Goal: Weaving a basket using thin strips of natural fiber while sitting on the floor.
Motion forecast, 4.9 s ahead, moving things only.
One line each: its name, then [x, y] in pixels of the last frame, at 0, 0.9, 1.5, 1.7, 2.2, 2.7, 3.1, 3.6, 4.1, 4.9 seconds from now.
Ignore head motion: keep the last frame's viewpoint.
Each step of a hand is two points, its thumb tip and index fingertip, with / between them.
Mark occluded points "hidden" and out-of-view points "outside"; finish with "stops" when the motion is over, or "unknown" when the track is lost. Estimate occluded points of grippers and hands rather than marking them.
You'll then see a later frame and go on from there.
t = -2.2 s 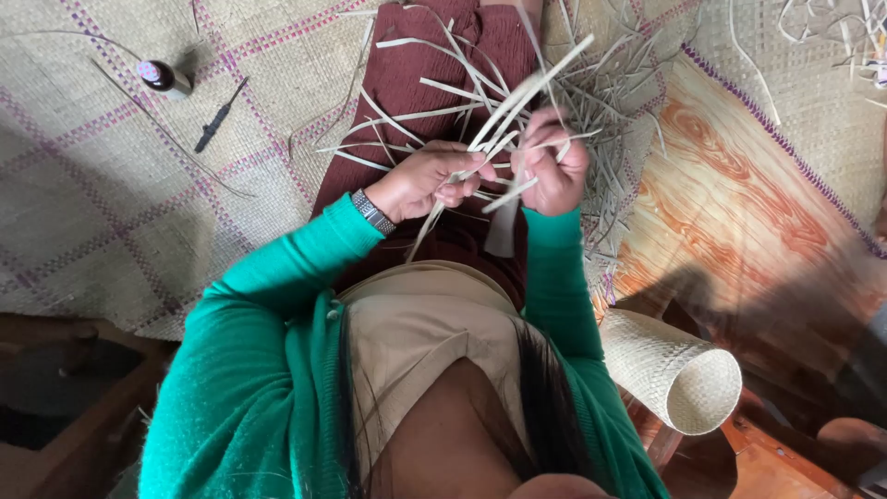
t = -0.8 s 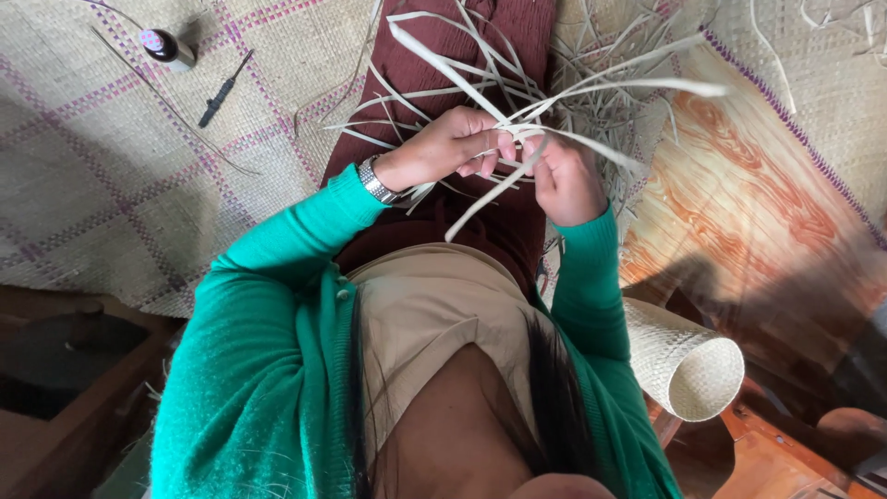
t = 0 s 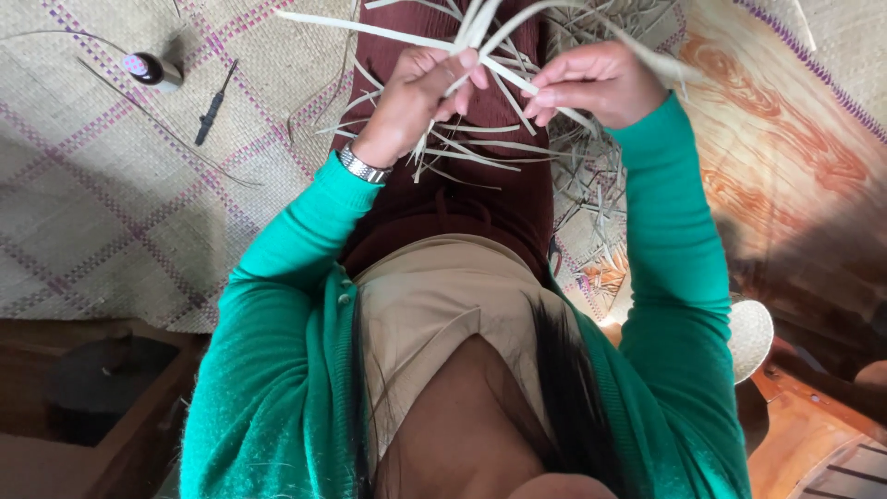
bunch of interwoven fiber strips: [474, 55] [469, 52] [448, 65] [358, 32] [347, 58] [414, 90] [439, 57] [460, 78] [419, 105] [456, 114]
single pale fiber strip: hidden hidden hidden [483, 48] [506, 52] [568, 12] outside [502, 36] hidden hidden
left hand: [469, 56]/[485, 88] [463, 53]/[484, 82] [441, 66]/[466, 89] [357, 45]/[384, 47] [339, 60]/[365, 79] [415, 89]/[436, 113] [436, 57]/[461, 78] [462, 92]/[486, 94] [416, 111]/[427, 125] [451, 115]/[458, 141]
right hand: [542, 98]/[532, 90] [505, 71]/[496, 62] [509, 80]/[514, 51] [615, 71]/[621, 59] [546, 100]/[558, 85] [568, 58]/[552, 50] [746, 41]/[750, 30] [491, 99]/[484, 83] [542, 91]/[531, 70] [492, 119]/[478, 113]

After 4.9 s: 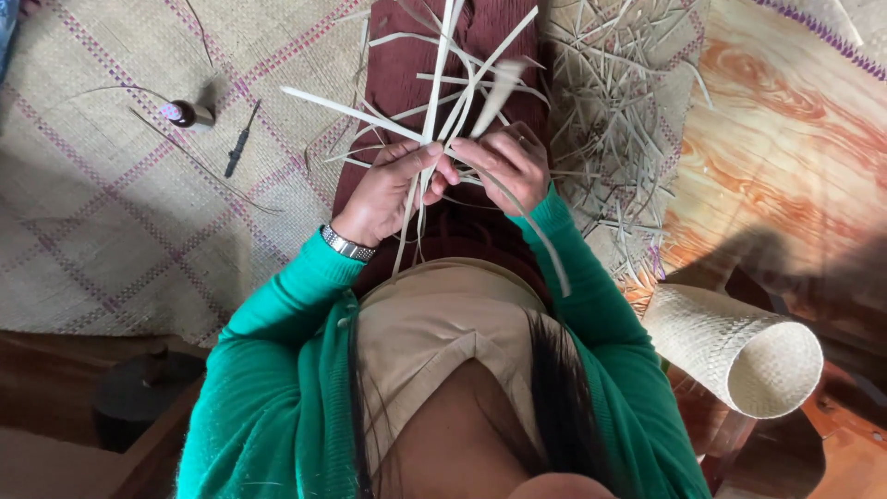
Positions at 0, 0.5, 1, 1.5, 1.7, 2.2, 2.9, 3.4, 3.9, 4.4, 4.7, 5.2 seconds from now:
bunch of interwoven fiber strips: [437, 146] [432, 160] [456, 155] [406, 133] [324, 86] [411, 109] [460, 115] [467, 122] [454, 122] [465, 124] [465, 124] [457, 122]
single pale fiber strip: hidden hidden hidden hidden hidden [501, 209] [415, 83] [500, 7] [512, 8] [482, 3] outside outside
left hand: [434, 147]/[444, 170] [435, 166]/[446, 193] [444, 169]/[459, 184] [402, 138]/[417, 155] [333, 99]/[352, 107] [415, 116]/[441, 126] [457, 119]/[480, 132] [465, 127]/[487, 140] [457, 123]/[477, 141] [467, 130]/[483, 148] [466, 130]/[481, 148] [456, 129]/[472, 147]
right hand: [466, 148]/[456, 143] [594, 88]/[586, 73] [512, 152]/[491, 144] unknown

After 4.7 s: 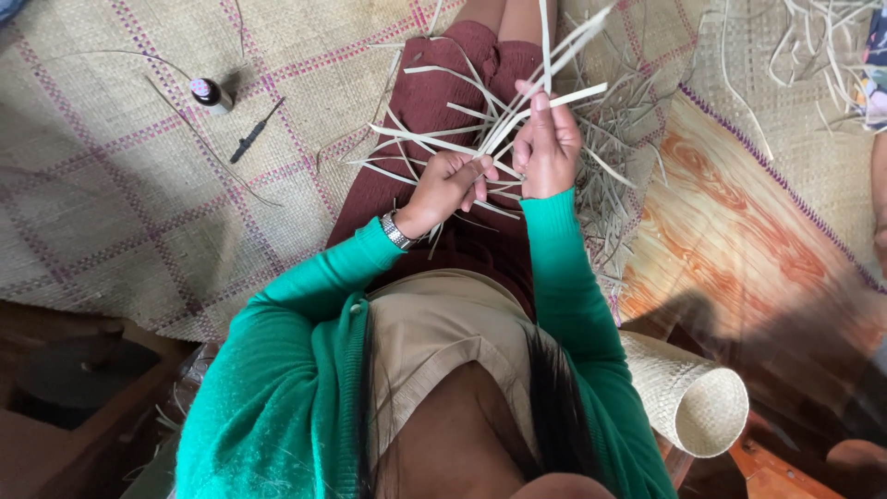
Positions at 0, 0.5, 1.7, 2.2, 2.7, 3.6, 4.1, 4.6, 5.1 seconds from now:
bunch of interwoven fiber strips: [486, 157] [479, 154] [469, 153] [473, 151] [470, 146] [479, 142] [493, 181] [489, 177] [492, 166]
single pale fiber strip: [546, 53] [570, 23] [481, 52] hidden hidden hidden hidden hidden hidden
left hand: [484, 162]/[493, 181] [476, 160]/[486, 179] [465, 158]/[475, 181] [473, 158]/[482, 180] [470, 151]/[481, 173] [473, 152]/[482, 174] [486, 186]/[494, 204] [487, 187]/[492, 209] [487, 176]/[496, 198]
right hand: [543, 100]/[522, 87] [552, 88]/[538, 77] [507, 120]/[505, 102] [504, 131]/[520, 115] [511, 140]/[493, 130] [494, 151]/[497, 136] [584, 143]/[570, 135] [556, 160]/[540, 149] [526, 164]/[520, 161]

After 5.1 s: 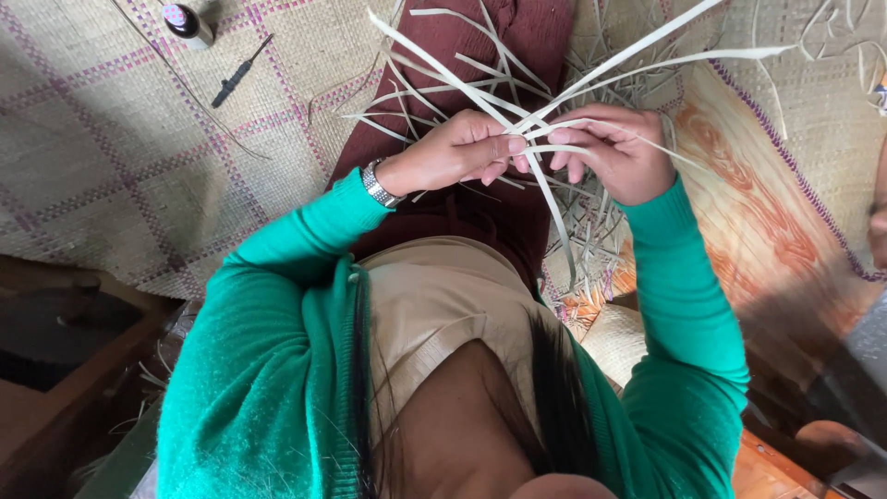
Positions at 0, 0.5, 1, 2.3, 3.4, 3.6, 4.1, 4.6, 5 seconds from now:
bunch of interwoven fiber strips: [521, 134] [529, 133] [539, 121] [524, 139] [532, 140] [535, 142] [533, 148] [534, 155] [528, 161]
left hand: [516, 145]/[521, 171] [522, 142]/[529, 168] [518, 136]/[520, 140] [518, 147]/[519, 177] [524, 144]/[528, 171] [530, 143]/[531, 172] [527, 152]/[527, 180] [526, 161]/[526, 189] [529, 166]/[529, 194]
right hand: [559, 137]/[553, 132] [564, 129]/[553, 133] [571, 126]/[572, 123] [537, 150]/[538, 138] [575, 170]/[576, 161] [555, 165]/[558, 152] [542, 157]/[549, 160] [532, 162]/[539, 160] [526, 159]/[534, 168]

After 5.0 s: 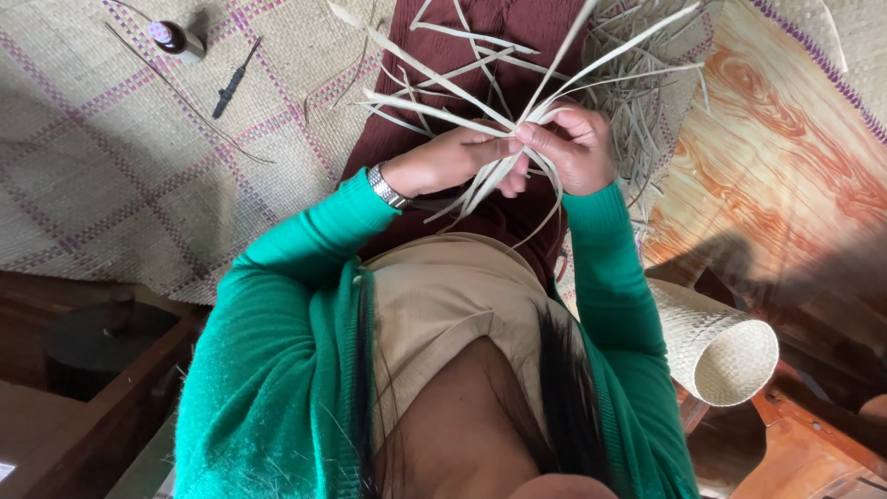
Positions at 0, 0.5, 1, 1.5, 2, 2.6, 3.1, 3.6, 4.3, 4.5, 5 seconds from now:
bunch of interwoven fiber strips: [517, 133] [515, 111] [515, 120] [514, 100] [506, 88] [454, 33] [497, 83] [507, 102] [512, 113] [501, 105] [482, 94]
left hand: [518, 139]/[522, 169] [513, 118]/[517, 137] [515, 125]/[521, 158] [511, 100]/[514, 142] [502, 90]/[502, 133] [444, 29]/[461, 71] [495, 82]/[505, 123] [505, 110]/[508, 145] [505, 121]/[485, 170] [495, 110]/[489, 151] [470, 92]/[485, 127]
right hand: [514, 131]/[525, 140] [520, 99]/[530, 117] [519, 121]/[525, 129] [525, 118]/[522, 101] [524, 115]/[537, 89] [633, 166]/[629, 165] [549, 104]/[565, 78] [518, 105]/[523, 101] [524, 110]/[523, 104] [513, 124]/[497, 114] [458, 167]/[451, 166]

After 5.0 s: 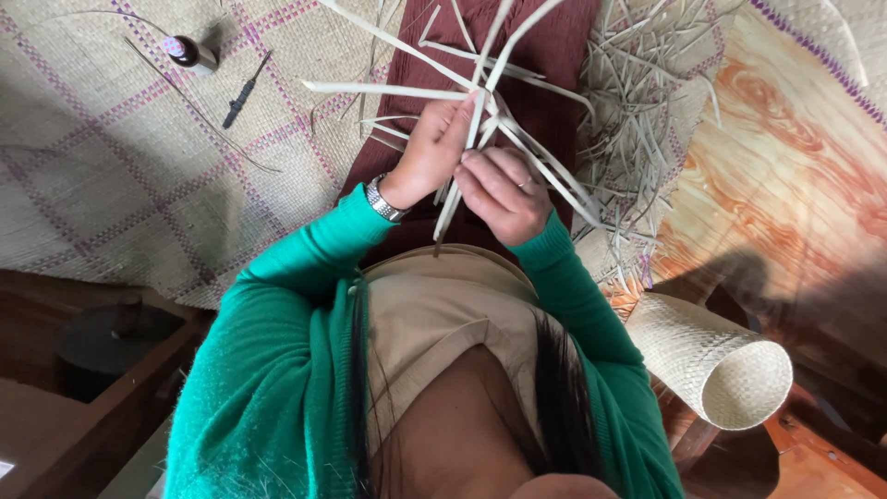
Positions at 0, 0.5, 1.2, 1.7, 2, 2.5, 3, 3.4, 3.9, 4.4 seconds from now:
bunch of interwoven fiber strips: [484, 103] [481, 108] [487, 128] [501, 142] [507, 158] [331, 79] [444, 112] [462, 132] [351, 115] [319, 100]
left hand: [473, 101]/[488, 134] [470, 103]/[491, 132] [483, 116]/[495, 149] [491, 139]/[504, 160] [498, 154]/[497, 188] [331, 77]/[350, 75] [434, 109]/[446, 128] [454, 128]/[457, 153] [350, 113]/[363, 119] [308, 88]/[324, 99]
right hand: [460, 172]/[453, 171] [471, 185]/[460, 177] [489, 186]/[472, 184] [522, 153]/[520, 144] [534, 150]/[530, 147] [641, 144]/[643, 132] [474, 156]/[475, 137] [486, 149]/[489, 146] [577, 183]/[578, 172] [483, 162]/[489, 146]

